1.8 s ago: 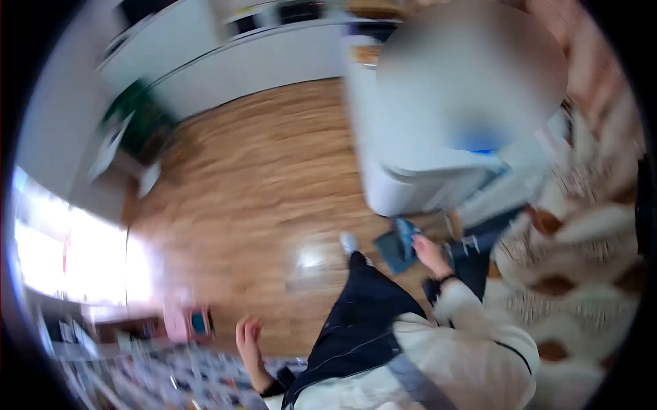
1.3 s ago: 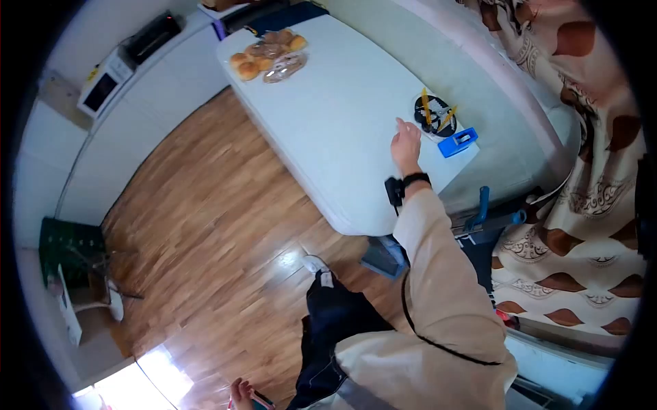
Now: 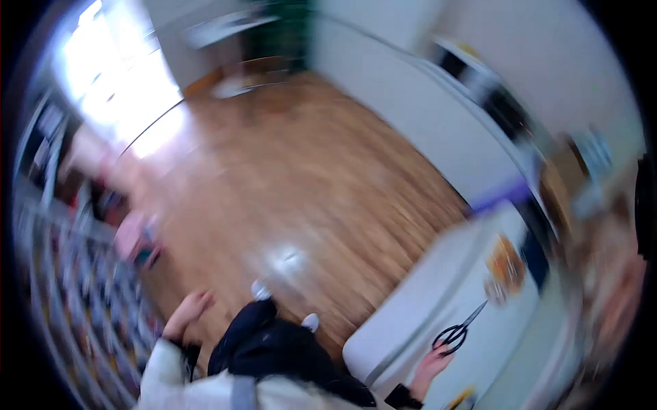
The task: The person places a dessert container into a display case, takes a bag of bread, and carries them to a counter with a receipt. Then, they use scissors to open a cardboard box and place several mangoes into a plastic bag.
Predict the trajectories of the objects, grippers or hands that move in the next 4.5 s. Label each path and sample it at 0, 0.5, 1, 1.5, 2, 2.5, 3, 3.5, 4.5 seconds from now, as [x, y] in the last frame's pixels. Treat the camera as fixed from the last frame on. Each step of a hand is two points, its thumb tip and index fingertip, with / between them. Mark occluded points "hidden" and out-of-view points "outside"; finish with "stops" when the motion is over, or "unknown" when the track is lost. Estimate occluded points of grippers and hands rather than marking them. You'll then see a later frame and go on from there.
black-handled scissors: [459, 330] [132, 210] [124, 154] [118, 114] [122, 93] [115, 84] [112, 76] [111, 106] [108, 104]
large flat cardboard box with red stripe: [90, 159] [90, 159] [90, 159] [90, 159] [90, 159] [95, 148] [118, 138] [126, 144] [124, 139]
left hand: [210, 290]/[214, 287] [126, 205]/[142, 193] [121, 146]/[126, 145] [82, 161]/[74, 167] [80, 137]/[69, 142] [88, 130]/[78, 133] [104, 125]/[97, 123] [110, 126]/[107, 136] [111, 116]/[109, 127]
right hand: [454, 344]/[448, 343] [156, 225]/[157, 218] [128, 165]/[129, 158] [121, 122]/[125, 120] [125, 99]/[127, 98] [119, 86]/[120, 84] [117, 77]/[118, 77] [115, 104]/[114, 108] [112, 102]/[113, 103]

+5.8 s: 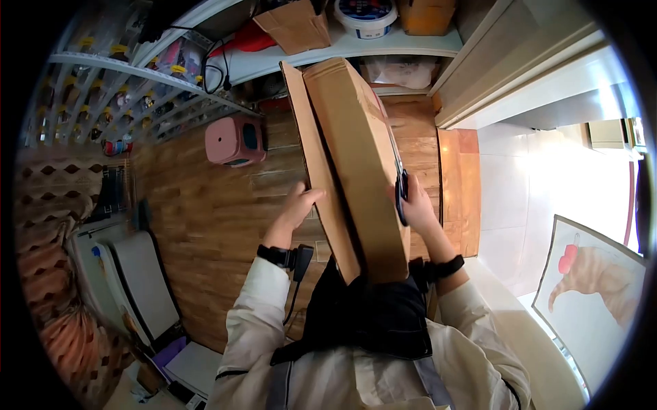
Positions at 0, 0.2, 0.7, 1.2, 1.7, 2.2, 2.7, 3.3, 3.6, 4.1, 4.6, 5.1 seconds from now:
black-handled scissors: [400, 184] [402, 185] [380, 160] [404, 128] [399, 134] [389, 152] [388, 173] [437, 161] [431, 175] [427, 166] [428, 175] [432, 166]
large flat cardboard box with red stripe: [349, 169] [350, 167] [349, 168] [356, 167] [356, 171] [350, 175] [340, 176] [360, 168] [344, 178] [349, 187] [352, 195] [348, 189]
left hand: [319, 188]/[321, 180] [327, 187]/[333, 175] [329, 193]/[334, 181] [323, 201]/[326, 188] [318, 204]/[318, 193] [311, 212]/[311, 202] [312, 210]/[313, 199] [384, 212]/[375, 185] [422, 241]/[408, 231] [445, 303]/[442, 290] [328, 169]/[323, 165] [274, 179]/[261, 148]
right hand: [388, 186]/[401, 183] [389, 192]/[413, 183] [384, 173]/[396, 147] [406, 149]/[407, 136] [402, 157]/[397, 142] [392, 169]/[391, 151] [389, 191]/[406, 168] [439, 188]/[436, 164] [430, 201]/[424, 186] [425, 198]/[421, 173] [422, 197]/[431, 174] [425, 185]/[437, 163]

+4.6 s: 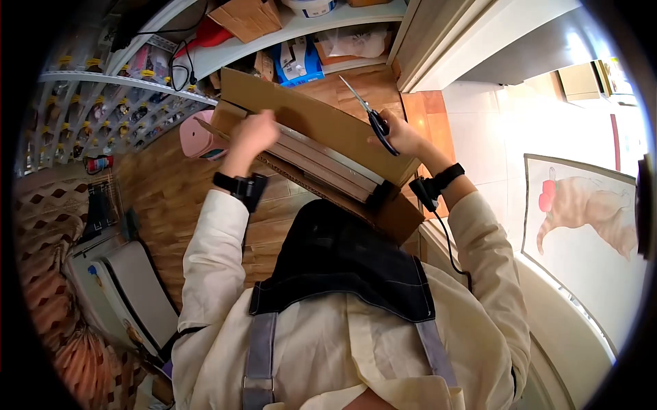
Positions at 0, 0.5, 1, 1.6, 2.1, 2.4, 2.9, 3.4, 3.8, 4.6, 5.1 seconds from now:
black-handled scissors: [374, 119] [376, 110] [382, 75] [366, 102] [381, 13] outside [376, 68] [215, 171] [176, 207] [234, 207] [230, 219]
large flat cardboard box with red stripe: [316, 159] [313, 155] [324, 124] [320, 126] [337, 70] [350, 42] [339, 39] stops
small open cardboard box of mangoes: [230, 84] [230, 84] [230, 84] [230, 84] [230, 84] [230, 84] [230, 84] [230, 84] [230, 84] [226, 91] [232, 120]
left hand: [279, 127]/[275, 125] [237, 147]/[222, 123] [244, 150]/[231, 134] [251, 138]/[254, 137] [287, 67]/[282, 62] [304, 17]/[297, 11] [272, 118]/[273, 117] [185, 184]/[195, 163] [154, 205]/[164, 207] [233, 202]/[238, 202] [229, 213]/[234, 213]
right hand: [370, 139]/[378, 119] [371, 129]/[382, 108] [386, 88]/[394, 70] [383, 112]/[378, 89] [383, 17]/outside outside [371, 73]/[375, 63] [226, 170]/[219, 163] [187, 198]/[181, 194] [241, 89]/[241, 86] [251, 127]/[254, 126]

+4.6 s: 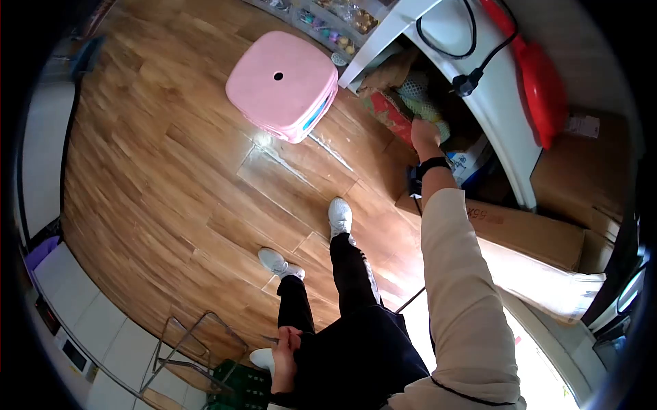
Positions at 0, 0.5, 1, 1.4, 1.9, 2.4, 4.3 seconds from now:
black-handled scissors: [282, 340] [261, 342] [230, 355] [197, 401] [153, 401] [71, 357] hidden
small open cardboard box of mangoes: [402, 100] [368, 159] [323, 207] [289, 253] [236, 274] hidden hidden
left hand: [281, 324]/[294, 335] [259, 327]/[270, 335] [216, 337]/[228, 343] [168, 385]/[178, 387] [131, 390]/[136, 390] [60, 345]/[61, 343] unknown
right hand: [414, 126]/[418, 120] [369, 193]/[371, 193] [318, 239]/[320, 235] [322, 284]/[323, 275] [270, 284]/[277, 276] [100, 140]/[106, 137] [58, 92]/[63, 89]

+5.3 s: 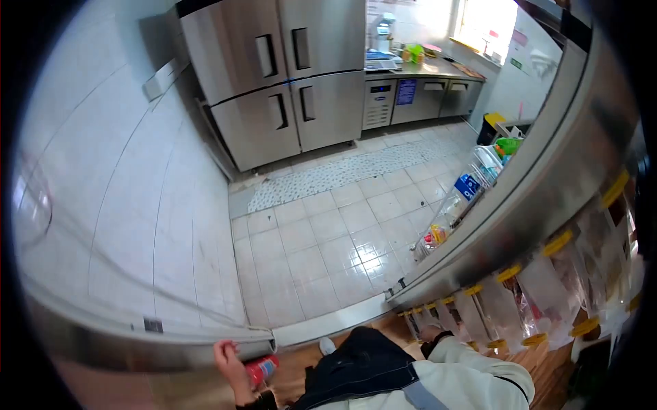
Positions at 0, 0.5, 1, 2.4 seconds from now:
left hand: [228, 343]/[233, 342] [284, 172]/[287, 174] [321, 103]/[322, 103] [473, 74]/[473, 75]
right hand: [419, 333]/[420, 333] [386, 292]/[388, 293] [396, 180]/[396, 183] [534, 44]/[536, 43]

